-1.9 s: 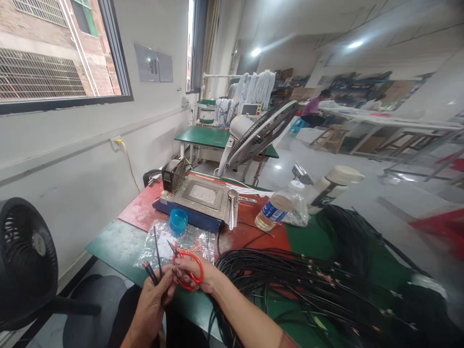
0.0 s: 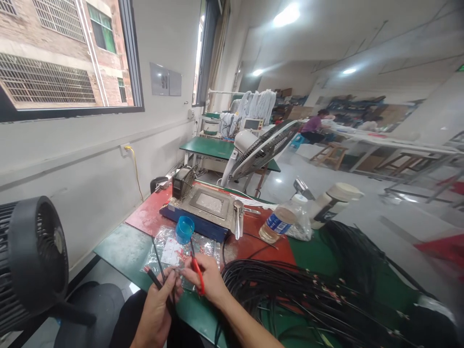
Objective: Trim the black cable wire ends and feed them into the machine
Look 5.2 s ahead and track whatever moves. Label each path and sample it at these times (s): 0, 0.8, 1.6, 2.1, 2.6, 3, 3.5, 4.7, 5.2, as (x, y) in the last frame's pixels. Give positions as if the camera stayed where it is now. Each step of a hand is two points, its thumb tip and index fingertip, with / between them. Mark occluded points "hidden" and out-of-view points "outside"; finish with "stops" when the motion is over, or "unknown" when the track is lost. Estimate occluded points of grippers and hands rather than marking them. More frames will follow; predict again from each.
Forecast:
red-handled scissors: (197, 270) (209, 237) (196, 225) (211, 213) (226, 195) (219, 193) stops
bunch of black cable ends: (158, 281) (144, 276) (152, 268) (151, 267) (158, 266) stops
single black cable: (181, 274) (205, 260) (196, 255) (210, 240) (227, 226) (222, 223) stops
left hand: (176, 271)/(176, 269) (151, 265)/(161, 263) (159, 258)/(164, 261) (157, 258)/(164, 262) (164, 259)/(170, 268) stops
right hand: (182, 271)/(187, 276) (193, 235)/(194, 235) (189, 222)/(195, 228) (202, 209)/(207, 217) (219, 191)/(221, 195) (213, 190)/(216, 193) stops

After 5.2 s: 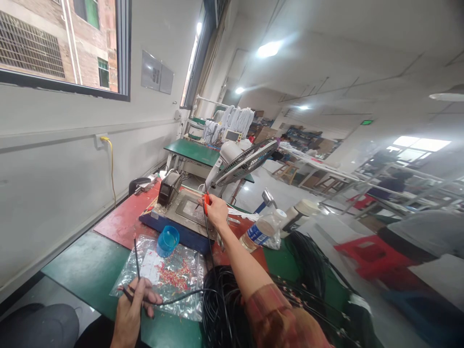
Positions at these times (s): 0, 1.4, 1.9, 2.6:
red-handled scissors: (206, 201) (211, 212) (190, 245) (217, 256)
single black cable: (208, 233) (209, 242) (181, 268) (202, 280)
right hand: (200, 198)/(204, 202) (200, 205)/(200, 209) (180, 237)/(179, 237) (213, 242)/(209, 242)

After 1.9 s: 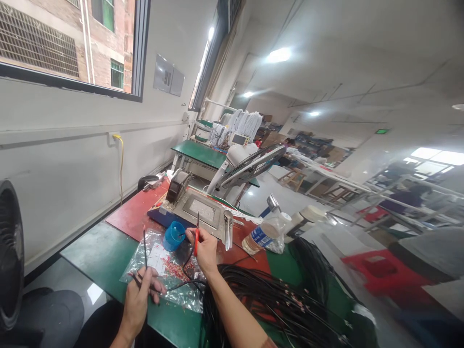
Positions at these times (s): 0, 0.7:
red-handled scissors: (196, 239) (223, 250)
single black cable: (188, 260) (208, 271)
right hand: (187, 231)/(187, 231) (220, 237)/(215, 238)

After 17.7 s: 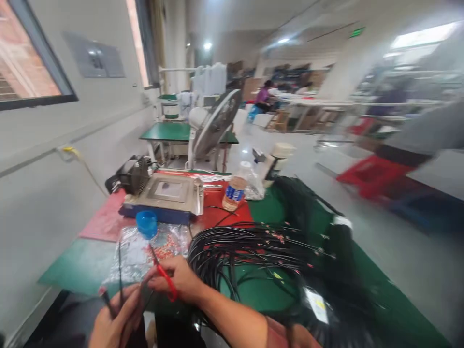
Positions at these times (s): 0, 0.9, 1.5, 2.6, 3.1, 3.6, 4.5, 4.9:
red-handled scissors: (164, 275) (164, 276) (158, 295) (160, 290) (166, 273) (163, 279) (164, 289) (163, 289)
bunch of black cable ends: hidden (125, 310) (100, 306) (113, 293) (112, 305) (124, 304) (126, 308) (127, 307)
single black cable: (149, 281) (148, 292) (142, 294) (143, 296) (149, 291) (149, 294) (149, 292) (149, 285)
right hand: (148, 288)/(143, 287) (144, 288)/(154, 288) (145, 305)/(161, 298) (151, 295)/(169, 291) (148, 275)/(161, 286) (146, 287)/(160, 292) (147, 284)/(155, 298) (146, 284)/(154, 296)

